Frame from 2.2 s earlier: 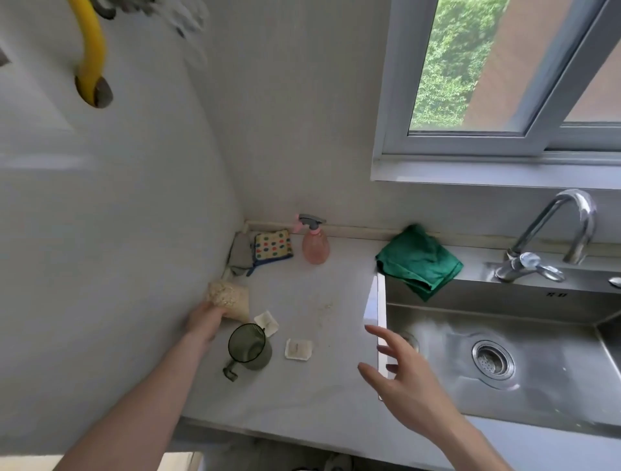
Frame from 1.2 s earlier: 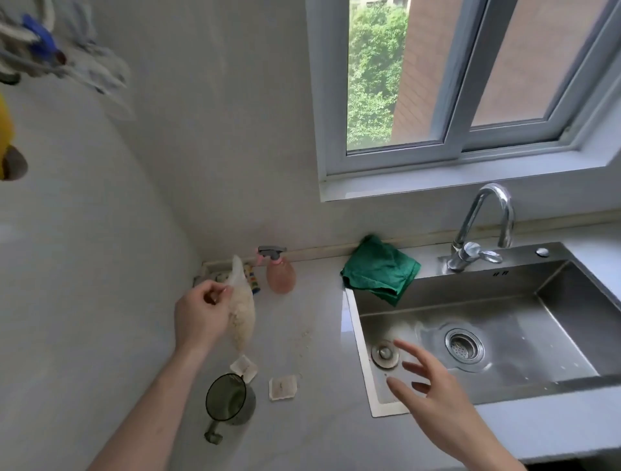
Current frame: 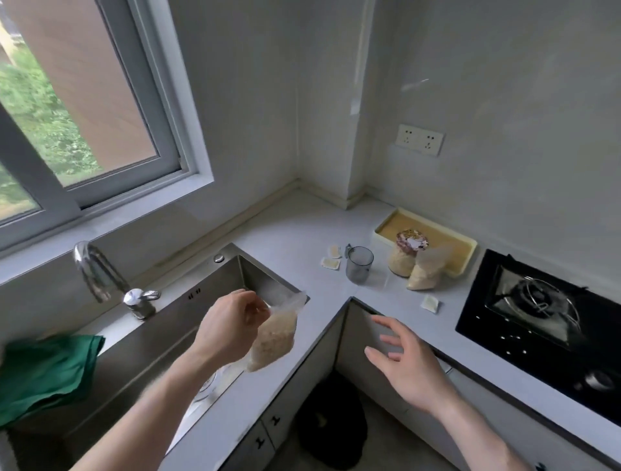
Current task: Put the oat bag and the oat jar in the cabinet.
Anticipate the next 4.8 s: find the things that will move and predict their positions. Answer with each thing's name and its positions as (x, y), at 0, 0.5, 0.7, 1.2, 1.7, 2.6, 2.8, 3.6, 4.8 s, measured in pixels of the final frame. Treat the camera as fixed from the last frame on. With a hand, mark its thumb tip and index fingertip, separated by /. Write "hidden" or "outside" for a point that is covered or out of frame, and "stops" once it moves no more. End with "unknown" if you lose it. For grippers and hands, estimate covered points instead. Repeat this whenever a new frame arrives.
clear plastic bag of oats: (275, 336) (347, 289) (373, 276) (419, 271) (418, 265) hidden hidden hidden hidden
left hand: (261, 311)/(264, 316) (342, 273)/(344, 278) (365, 263)/(370, 268) (411, 256)/(414, 260) (411, 252)/(416, 250) (456, 50)/(468, 27) outside outside outside
right hand: (367, 347)/(369, 318) (416, 301)/(421, 280) (431, 294)/(437, 274) (459, 273)/(463, 259) (464, 266)/(464, 251) (498, 86)/(505, 54) (523, 8)/outside outside outside

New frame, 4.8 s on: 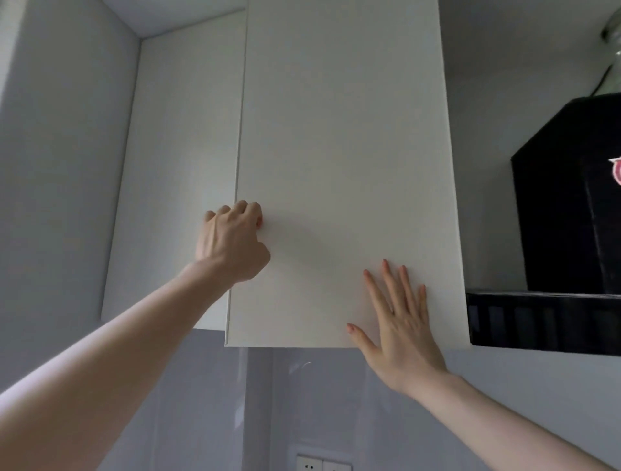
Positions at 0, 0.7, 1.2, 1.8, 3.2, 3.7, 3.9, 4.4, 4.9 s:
white cabinet door with black knob: (344, 160) (351, 138) (440, 97) (514, 244) stops
left hand: (253, 242)/(256, 223) (282, 211)/(276, 193) (594, 110)/(572, 100) outside outside outside outside outside outside
right hand: (353, 321)/(371, 270) (381, 343)/(387, 275) outside/(567, 257) unknown

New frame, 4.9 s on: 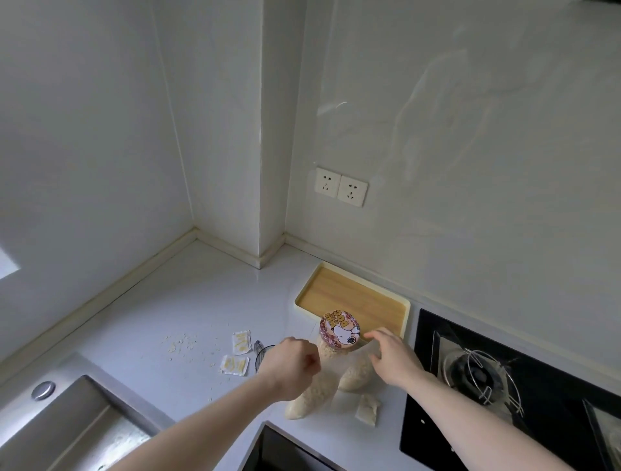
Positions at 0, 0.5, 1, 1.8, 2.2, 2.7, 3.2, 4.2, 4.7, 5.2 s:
clear plastic bag of oats: (313, 390) (286, 352) (242, 253) hidden outside outside outside stops
clear plastic bag of oats: (358, 371) (355, 372) (350, 386) hidden hidden hidden hidden (350, 378) (373, 338) (391, 318)
left hand: (309, 363)/(314, 367) (279, 317)/(284, 322) (250, 183)/(253, 188) outside outside outside outside (273, 339)/(279, 329) (317, 339)/(323, 306) (343, 358)/(345, 310)
right hand: (371, 353)/(363, 334) (370, 348)/(364, 350) (366, 357)/(357, 352) (388, 146)/(379, 134) outside outside (448, 23)/outside (366, 359)/(364, 365) (385, 310)/(403, 322) (400, 289)/(411, 300)

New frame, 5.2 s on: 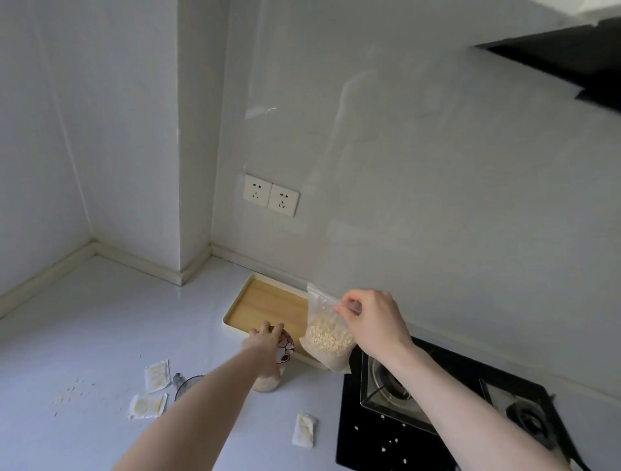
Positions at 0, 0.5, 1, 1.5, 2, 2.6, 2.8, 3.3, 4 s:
clear plastic bag of oats: (328, 334) (329, 319) (296, 234) outside outside outside outside outside outside
oat jar with patterned lid: (275, 360) (272, 345) (171, 259) hidden hidden hidden outside outside outside
left hand: (280, 376)/(281, 325) (282, 354)/(269, 303) (211, 261)/(168, 168) unknown
right hand: (335, 303)/(346, 314) (342, 286)/(343, 296) (334, 165)/(328, 177) outside outside outside outside outside outside

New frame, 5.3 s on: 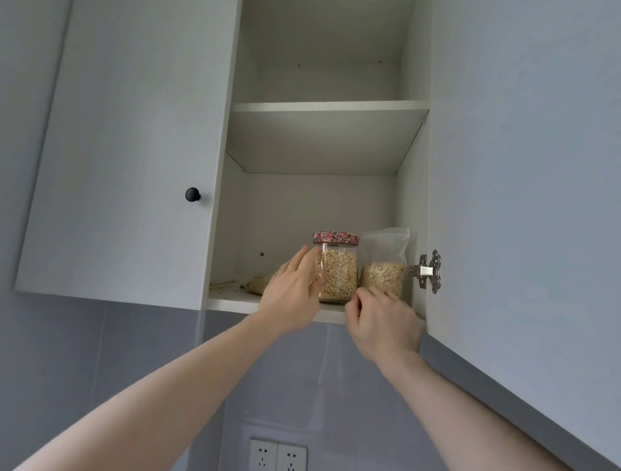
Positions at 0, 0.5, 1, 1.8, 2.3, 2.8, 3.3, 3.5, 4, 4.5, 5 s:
white cabinet door with black knob: (529, 185) (529, 185) (529, 185) (529, 185) (529, 185) (575, 64) (394, 88) (355, 111) (333, 133) (337, 139) (342, 154)
left hand: (320, 276)/(316, 245) (272, 348)/(274, 297) (270, 360)/(277, 295) (303, 412)/(303, 331) unknown
right hand: (358, 298)/(360, 311) (339, 314)/(350, 318) (333, 343)/(349, 308) outside/(370, 438) outside outside (498, 452)/(491, 344) (414, 384)/(414, 299) (371, 340)/(378, 277) (358, 329)/(367, 278) (352, 325)/(363, 279)

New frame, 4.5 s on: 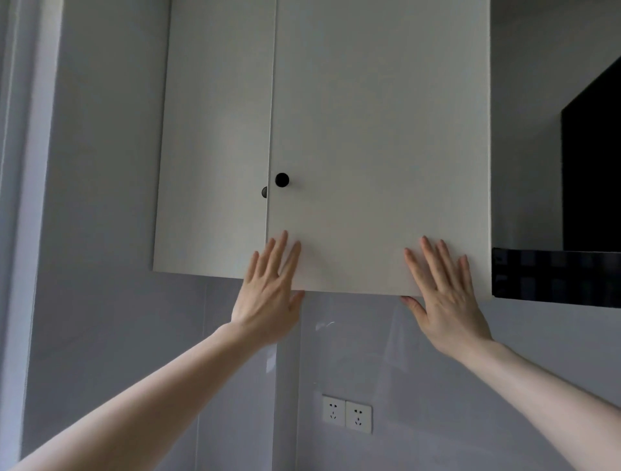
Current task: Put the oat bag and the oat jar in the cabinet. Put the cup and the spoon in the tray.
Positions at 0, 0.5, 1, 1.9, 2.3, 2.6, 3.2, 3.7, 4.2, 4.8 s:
white cabinet door with black knob: (381, 136) (387, 148) (387, 159) (387, 227) hidden hidden hidden hidden hidden hidden
left hand: (302, 287)/(294, 238) (315, 308)/(314, 252) (312, 317)/(316, 261) outside/(309, 417) outside outside outside unknown
right hand: (408, 293)/(415, 251) (403, 291)/(412, 252) (400, 295)/(412, 252) (383, 462)/(385, 406) outside outside outside outside unknown

